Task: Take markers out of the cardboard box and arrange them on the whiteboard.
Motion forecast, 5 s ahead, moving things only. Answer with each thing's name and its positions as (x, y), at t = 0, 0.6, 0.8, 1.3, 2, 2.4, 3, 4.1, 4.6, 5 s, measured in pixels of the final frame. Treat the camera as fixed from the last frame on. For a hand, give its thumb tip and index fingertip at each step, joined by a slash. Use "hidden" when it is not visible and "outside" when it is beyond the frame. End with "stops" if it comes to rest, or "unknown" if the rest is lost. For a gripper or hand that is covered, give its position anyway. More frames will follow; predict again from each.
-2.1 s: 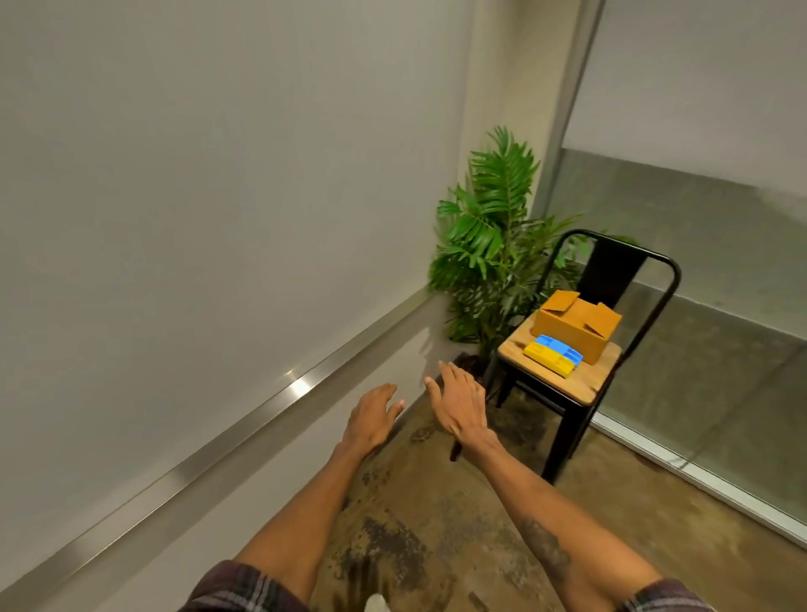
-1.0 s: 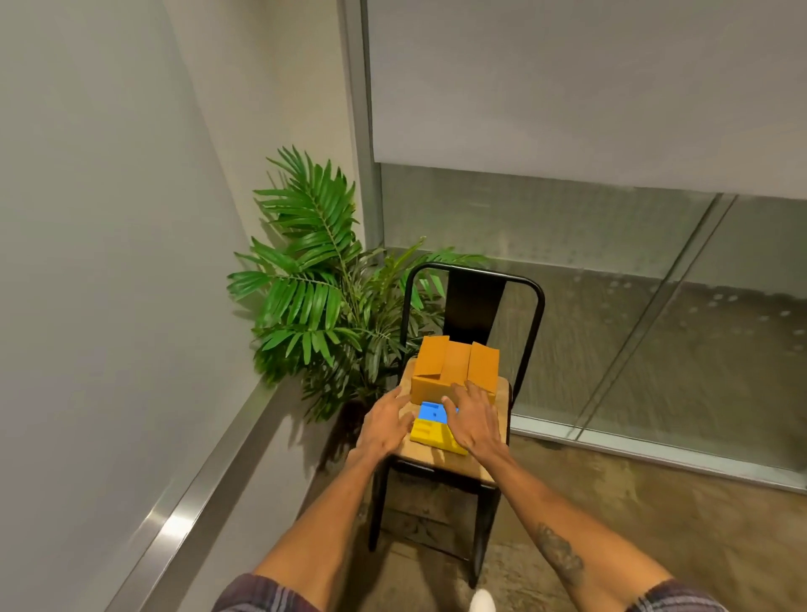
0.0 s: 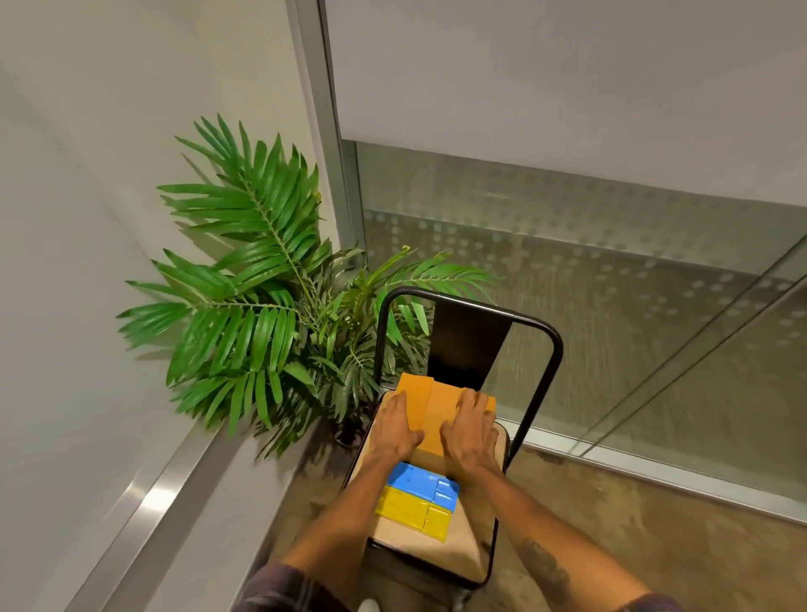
cardboard box: (439, 416) (439, 423) (439, 424) (436, 425) (434, 424) (435, 429) (433, 440) (437, 430) stops
left hand: (424, 430)/(403, 390) (374, 407)/(358, 371) (371, 409)/(382, 379) (389, 409)/(399, 399) (398, 388)/(398, 416) (406, 441)/(404, 410) (395, 418)/(401, 396) (410, 458)/(408, 372) stops
right hand: (446, 425)/(459, 403) (509, 428)/(512, 417) (507, 438)/(506, 426) (483, 433)/(485, 416) (472, 414)/(466, 434) (442, 469)/(444, 444) (436, 472)/(436, 399) (444, 435)/(444, 422) (419, 448)/(431, 439) (417, 446)/(421, 443)

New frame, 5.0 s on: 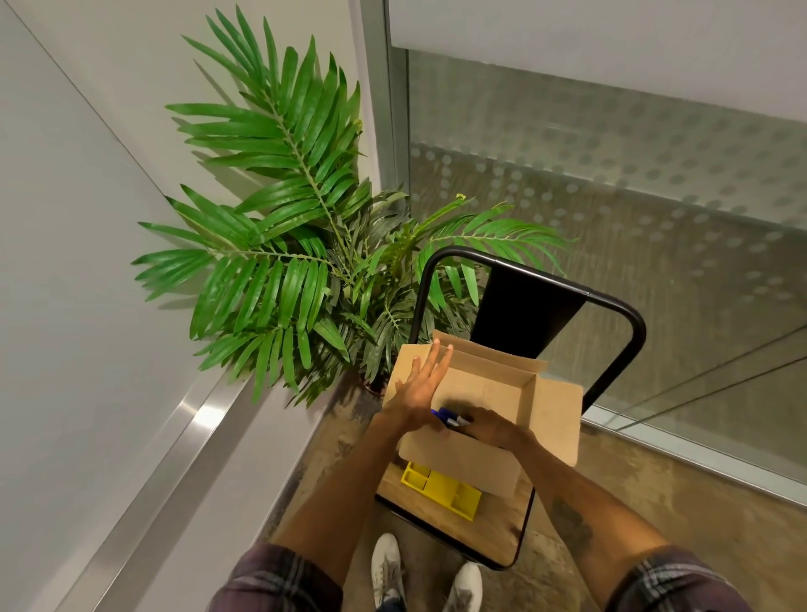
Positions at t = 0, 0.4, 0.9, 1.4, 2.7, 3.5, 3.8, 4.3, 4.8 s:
bunch of whiteboard markers: (459, 420) (460, 417) (455, 404) (440, 392) outside outside outside hidden hidden
left hand: (444, 437)/(448, 348) (444, 436)/(447, 346) (447, 433)/(425, 354) (438, 389)/(412, 356) (245, 609)/(252, 583) outside outside unknown
right hand: (453, 422)/(456, 416) (452, 427)/(461, 425) (457, 415)/(459, 406) (432, 397)/(436, 399) outside outside outside unknown

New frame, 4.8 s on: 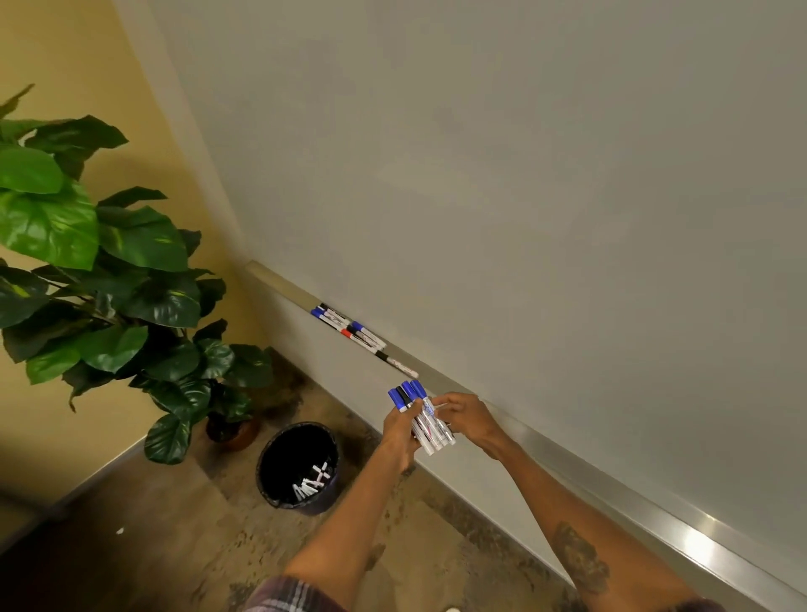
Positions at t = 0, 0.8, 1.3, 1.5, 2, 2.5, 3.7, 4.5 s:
bunch of whiteboard markers: (421, 416) (374, 368) (356, 365) (357, 367) (369, 366) (376, 365) (384, 367) (436, 383)
left hand: (420, 402)/(418, 404) (376, 352)/(377, 354) (360, 352)/(362, 356) (360, 353)/(362, 359) (372, 351)/(375, 359) (381, 348)/(384, 353) (387, 349)/(396, 353) (398, 363)/(401, 366)
right hand: (436, 406)/(430, 405) (410, 356)/(407, 351) (399, 354)/(400, 353) (398, 355)/(400, 352) (390, 349)/(390, 352) (402, 349)/(403, 350) (380, 356)/(378, 355) (441, 384)/(438, 381)

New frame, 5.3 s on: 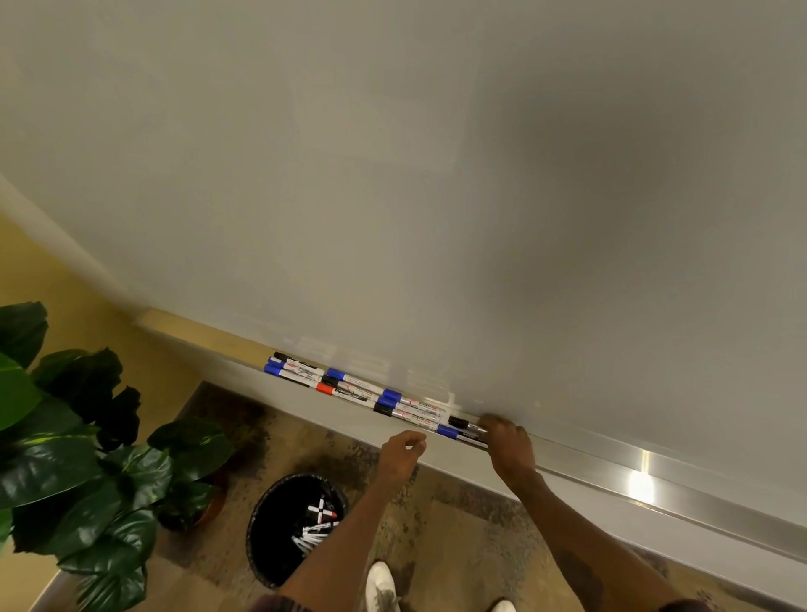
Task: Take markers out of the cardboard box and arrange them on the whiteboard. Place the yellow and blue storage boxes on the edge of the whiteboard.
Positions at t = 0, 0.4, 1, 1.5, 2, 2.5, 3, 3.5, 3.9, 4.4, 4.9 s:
left hand: (422, 444)/(422, 437) (416, 440)/(417, 435) (413, 435)/(416, 429) (436, 441)/(435, 409) (552, 516)/(543, 476) outside outside outside outside outside outside
right hand: (487, 440)/(480, 427) (479, 439)/(469, 425) (474, 437)/(469, 421) (481, 444)/(489, 425) (611, 539)/(627, 516) outside outside outside outside outside outside

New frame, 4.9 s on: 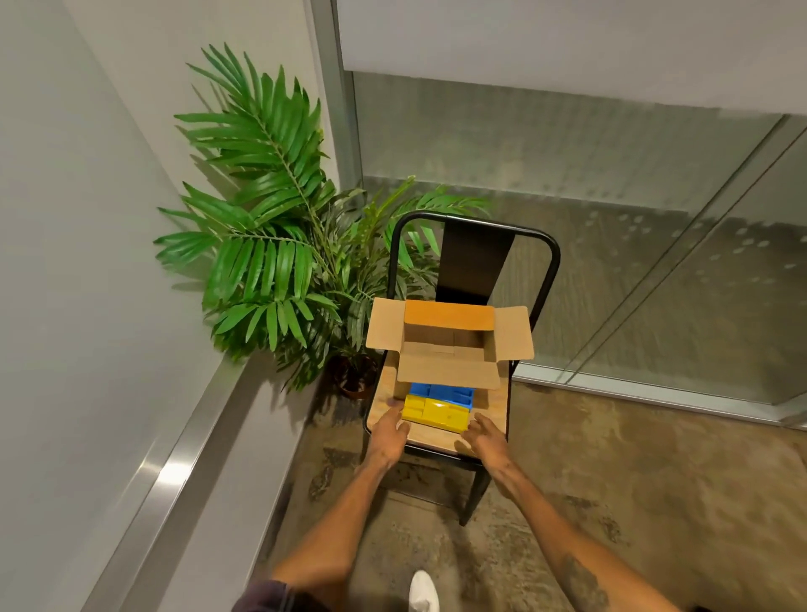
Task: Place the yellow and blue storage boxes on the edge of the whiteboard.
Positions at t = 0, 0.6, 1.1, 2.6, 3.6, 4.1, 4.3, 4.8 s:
yellow storage box: (436, 413) (435, 412) (392, 450) outside hidden hidden hidden hidden
left hand: (405, 427)/(406, 408) (404, 429)/(411, 406) (362, 483)/(363, 461) unknown
right hand: (465, 439)/(468, 422) (458, 436)/(462, 419) (424, 459)/(426, 439) outside unknown

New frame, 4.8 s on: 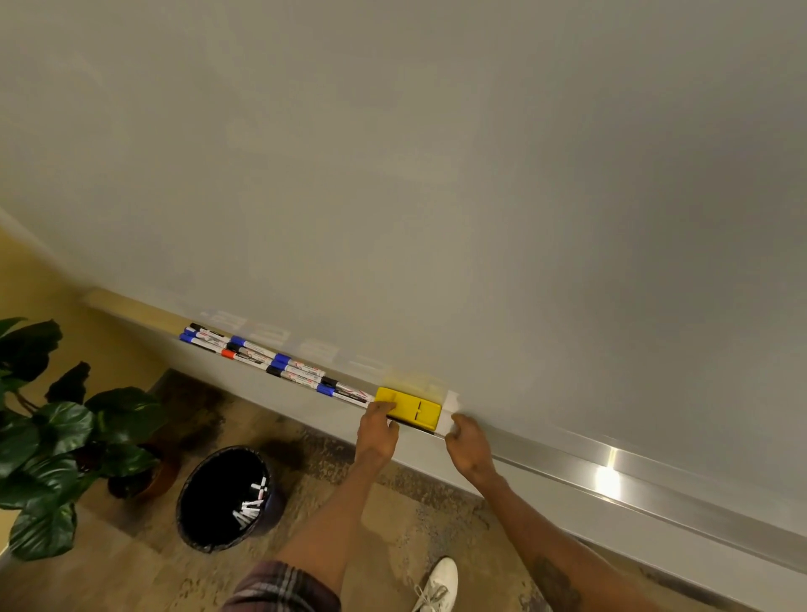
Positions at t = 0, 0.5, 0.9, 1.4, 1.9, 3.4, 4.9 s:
blue storage box: outside outside outside outside outside outside (568, 529)
left hand: (394, 423)/(396, 406) (476, 476)/(470, 455) (607, 572)/(586, 533) outside outside outside (519, 556)/(534, 539)
right hand: (453, 435)/(456, 418) (529, 492)/(532, 462) (660, 605)/(667, 571) outside outside outside (621, 572)/(613, 545)

